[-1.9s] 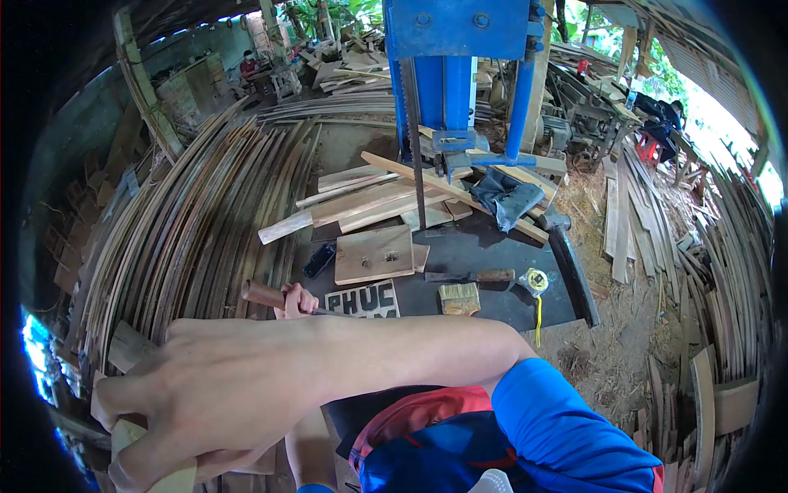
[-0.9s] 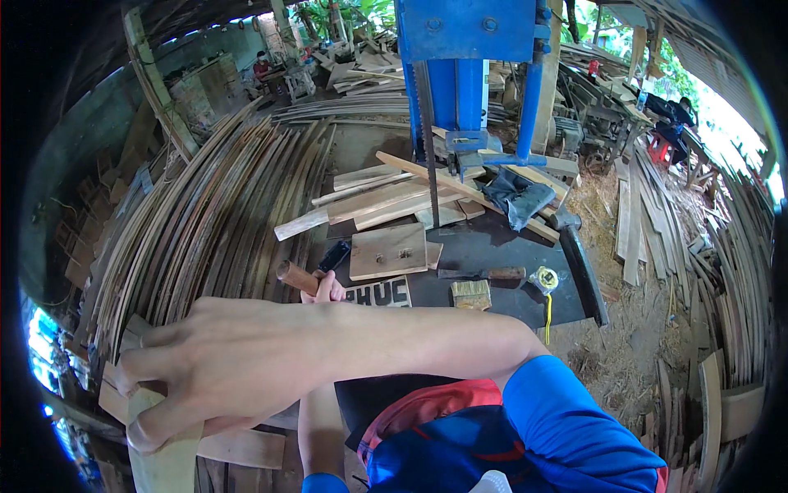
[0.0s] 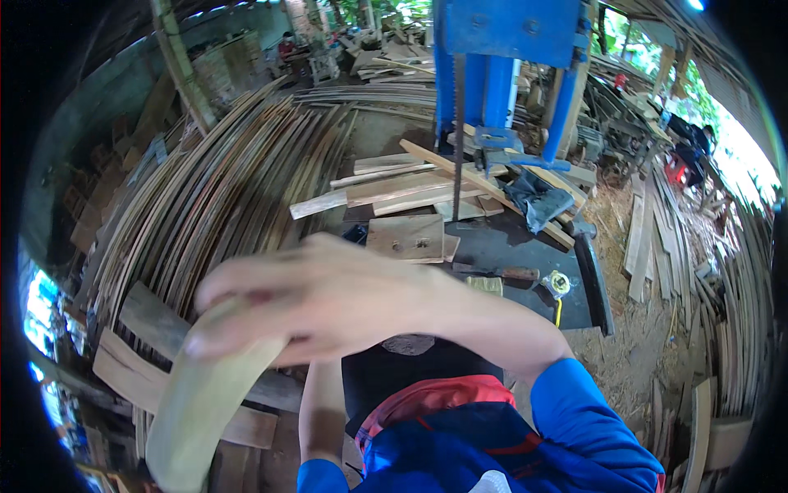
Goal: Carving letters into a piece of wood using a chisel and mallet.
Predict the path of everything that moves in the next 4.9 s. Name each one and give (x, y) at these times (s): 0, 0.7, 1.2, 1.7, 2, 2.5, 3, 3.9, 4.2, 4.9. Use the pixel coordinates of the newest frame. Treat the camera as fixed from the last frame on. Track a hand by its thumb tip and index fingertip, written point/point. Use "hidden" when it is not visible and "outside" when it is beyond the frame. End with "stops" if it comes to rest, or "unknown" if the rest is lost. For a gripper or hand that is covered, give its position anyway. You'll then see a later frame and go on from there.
chisel with round wooden handle: (340, 260) (348, 252) (342, 249) (343, 250) (341, 250) (359, 235) (339, 266) (349, 253) (358, 245) (355, 249)
pale wooden mallet block: (215, 388) (444, 236) (441, 252) (440, 260) (438, 263) (435, 268) (434, 271) (437, 158) (379, 145) (385, 151)
left hand: (352, 253)/(345, 255) (360, 232)/(357, 252) (354, 228)/(349, 249) (351, 225)/(347, 248) (349, 225)/(344, 250) (374, 215)/(366, 234) (348, 247)/(342, 266) (362, 235)/(358, 253) (375, 233)/(371, 251) (373, 236)/(370, 254)
right hand: (267, 373)/(218, 351) (475, 245)/(469, 250) (468, 261)/(463, 267) (467, 267)/(461, 272) (464, 270)/(461, 276) (460, 275)/(456, 277) (458, 280)/(456, 282) (436, 202)/(448, 176) (374, 178)/(398, 134) (369, 186)/(398, 144)

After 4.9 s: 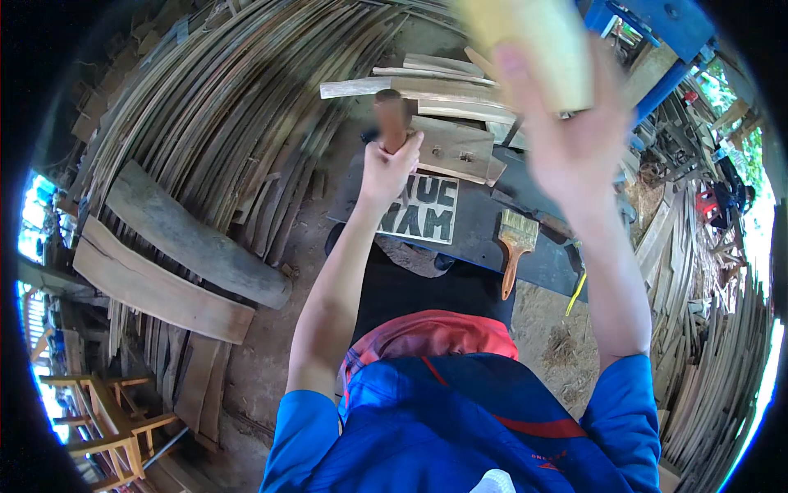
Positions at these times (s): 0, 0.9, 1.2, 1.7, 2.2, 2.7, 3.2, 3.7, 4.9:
chisel with round wooden handle: (394, 144) (397, 152) (348, 199) (334, 193) (358, 157) (359, 158) (369, 153) (390, 144) (398, 162)
pale wooden mallet block: (527, 31) (477, 100) (475, 194) (458, 228) (456, 224) (454, 224) (456, 224) (454, 225) (511, 63)
left hand: (419, 136)/(410, 155) (421, 142)/(412, 162) (363, 180)/(357, 186) (340, 168)/(335, 192) (374, 137)/(361, 159) (371, 136)/(361, 158) (386, 130)/(375, 153) (412, 133)/(408, 156) (424, 154)/(414, 175)
right hand: (499, 59)/(535, 33) (499, 140)/(518, 114) (489, 216)/(484, 219) (468, 246)/(468, 253) (466, 246)/(467, 253) (465, 246)/(465, 252) (466, 247)/(467, 252) (464, 247)/(466, 252) (518, 152)/(578, 93)

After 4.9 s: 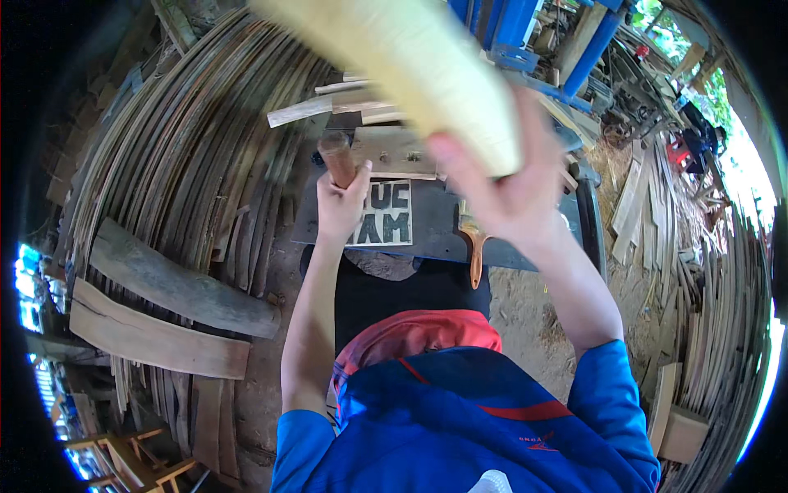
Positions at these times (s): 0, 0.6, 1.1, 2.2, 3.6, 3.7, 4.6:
chisel with round wooden handle: (345, 176) (352, 175) (343, 177) (294, 280) (326, 173) (333, 172) (318, 256)
pale wooden mallet block: (400, 62) (472, 68) (389, 119) (422, 226) (414, 124) (386, 88) (433, 217)
left hand: (368, 163)/(362, 185) (375, 162)/(367, 182) (369, 170)/(361, 191) (297, 273)/(303, 272) (340, 163)/(340, 182) (351, 163)/(347, 184) (338, 243)/(338, 245)
right hand: (425, 146)/(479, 70) (466, 101)/(486, 54) (416, 160)/(443, 121) (437, 238)/(443, 247) (439, 162)/(451, 153) (404, 151)/(439, 117) (448, 231)/(447, 231)

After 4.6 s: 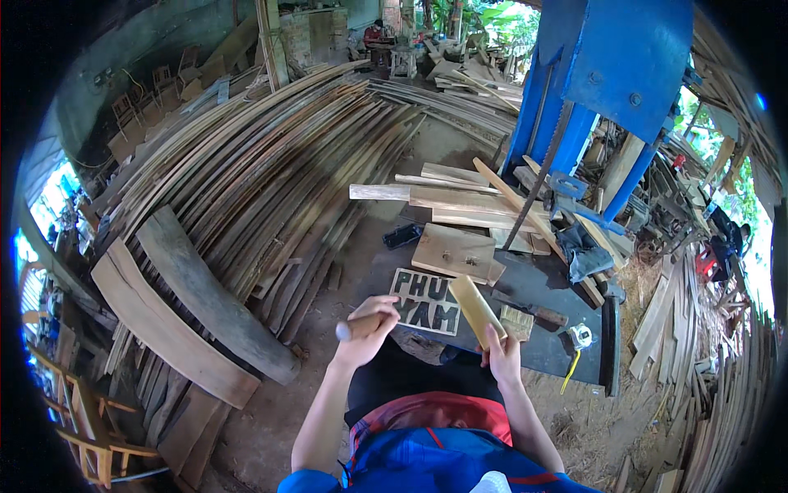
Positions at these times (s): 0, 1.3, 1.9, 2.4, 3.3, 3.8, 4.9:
chisel with round wooden handle: (376, 322) (375, 328) (372, 289) (387, 270) (396, 257) (385, 258) (405, 264)
pale wooden mallet block: (478, 313) (449, 287) (453, 294) (456, 292) (455, 294) (453, 293) (428, 230)
left hand: (396, 316)/(395, 317) (391, 324)/(392, 317) (388, 281)/(392, 287) (399, 267)/(400, 276) (412, 256)/(407, 270) (399, 254)/(400, 267) (419, 262)/(417, 273)
right hand: (488, 327)/(487, 327) (488, 308)/(465, 305) (457, 315)/(476, 297) (457, 316)/(477, 302) (457, 317)/(476, 304) (457, 315)/(476, 303) (452, 270)/(473, 231)

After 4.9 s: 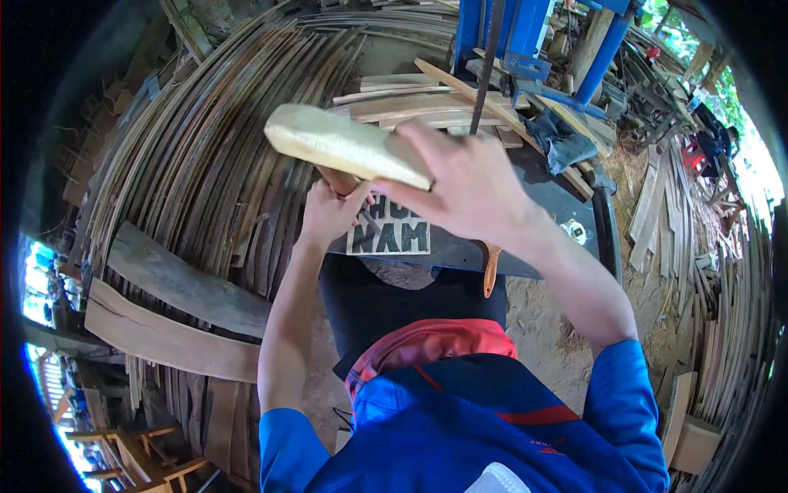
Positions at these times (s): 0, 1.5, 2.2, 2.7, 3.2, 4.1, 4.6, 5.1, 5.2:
chisel with round wooden handle: (350, 191) (333, 285) (328, 273) (328, 237) (337, 221) (344, 202) (343, 190) (361, 173) (362, 171)
pale wooden mallet block: (351, 148) (443, 224) (433, 232) stops
left hand: (364, 185)/(367, 197) (349, 276)/(353, 269) (339, 266)/(345, 260) (341, 226)/(347, 229) (355, 216)/(357, 222) (363, 202)/(362, 212) (363, 190)/(359, 203) (377, 164)/(370, 185) (378, 163)/(371, 183)
right hand: (391, 188)/(406, 135) (455, 240)/(456, 242) (441, 252)/(451, 250) stops

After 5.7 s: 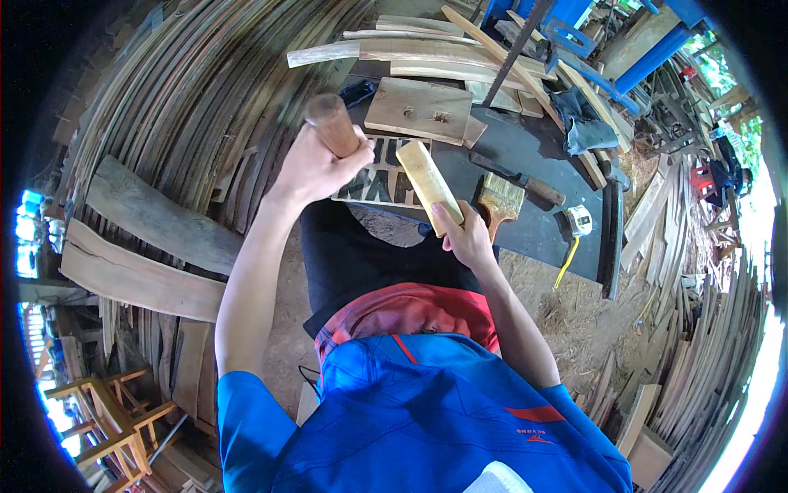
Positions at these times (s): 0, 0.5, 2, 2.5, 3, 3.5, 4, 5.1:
chisel with round wooden handle: (347, 145) (363, 118) (355, 131) (375, 136) (307, 236) (281, 235) (292, 219) (287, 241)
pale wooden mallet block: (430, 186) (432, 188) (387, 84) (476, 113) (426, 191) (429, 170) (343, 327) (366, 240)
left hand: (365, 145)/(363, 153) (385, 124)/(371, 142) (373, 135)/(367, 146) (389, 144)/(381, 152) (328, 224)/(332, 207) (271, 233)/(288, 219) (264, 230)/(282, 215) (295, 228)/(306, 222)
right hand: (438, 207)/(444, 212) (438, 208)/(444, 213) (431, 134)/(468, 85) (486, 162)/(490, 157) (441, 206)/(436, 218) (442, 204)/(446, 193) (462, 429)/(521, 300) (458, 298)/(459, 205)

